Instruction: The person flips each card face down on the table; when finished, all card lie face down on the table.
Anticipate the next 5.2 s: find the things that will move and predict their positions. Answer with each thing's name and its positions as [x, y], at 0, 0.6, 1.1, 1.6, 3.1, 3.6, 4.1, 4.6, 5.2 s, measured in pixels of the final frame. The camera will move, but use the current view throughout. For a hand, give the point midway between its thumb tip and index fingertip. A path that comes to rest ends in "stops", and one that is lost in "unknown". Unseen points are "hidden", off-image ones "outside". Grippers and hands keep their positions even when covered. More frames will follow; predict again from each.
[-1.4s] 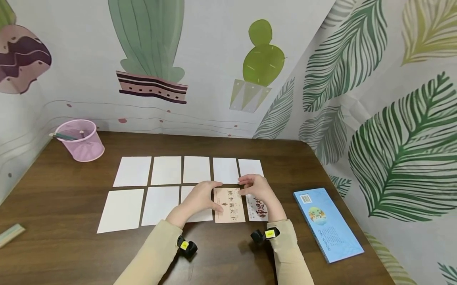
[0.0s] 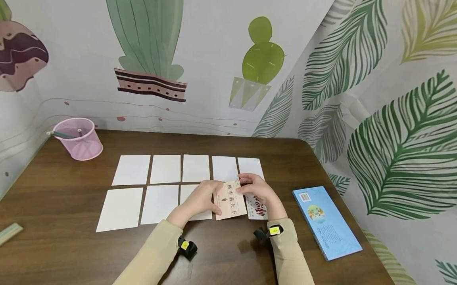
peach calligraphy card with cream back: [230, 199] [229, 198] [229, 187] [224, 180] [224, 177] [225, 177] [227, 182] [230, 193] [229, 197]
left hand: [224, 199] [223, 198] [226, 187] [229, 183] [219, 179] [216, 179] [217, 183] [215, 183] [212, 185]
right hand: [238, 184] [233, 192] [235, 184] [230, 177] [228, 176] [241, 172] [239, 175] [240, 183] [240, 188]

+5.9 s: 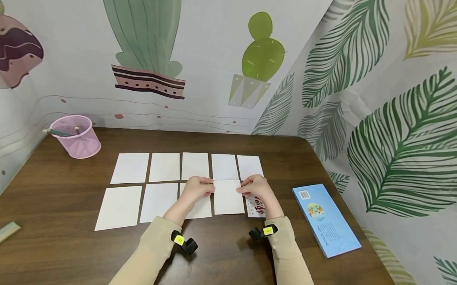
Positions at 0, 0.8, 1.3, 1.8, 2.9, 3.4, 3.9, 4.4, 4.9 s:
white card with red calligraphy: [257, 202] [257, 202] [257, 202] [258, 202] [260, 199] [261, 189] [250, 178] [245, 174] [244, 170]
left hand: [215, 186] [225, 187] [248, 191] [252, 195] [252, 196] [255, 189] [255, 185] [251, 183] [247, 181]
right hand: [240, 189] [252, 181] [267, 189] [267, 188] [259, 193] [262, 182] [251, 172] [245, 170] [245, 168]

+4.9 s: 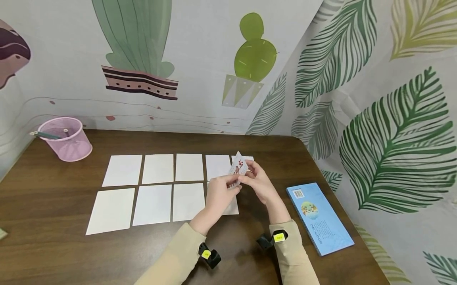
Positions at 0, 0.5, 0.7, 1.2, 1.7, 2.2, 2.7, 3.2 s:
white card with red calligraphy: [238, 170] [237, 173] [238, 174] [245, 182] [254, 193] [252, 197] stops
left hand: [241, 181] [233, 177] [231, 177] [236, 184] [238, 187] [242, 193] stops
right hand: [239, 169] [242, 168] [250, 167] [255, 172] [262, 182] [261, 187] stops

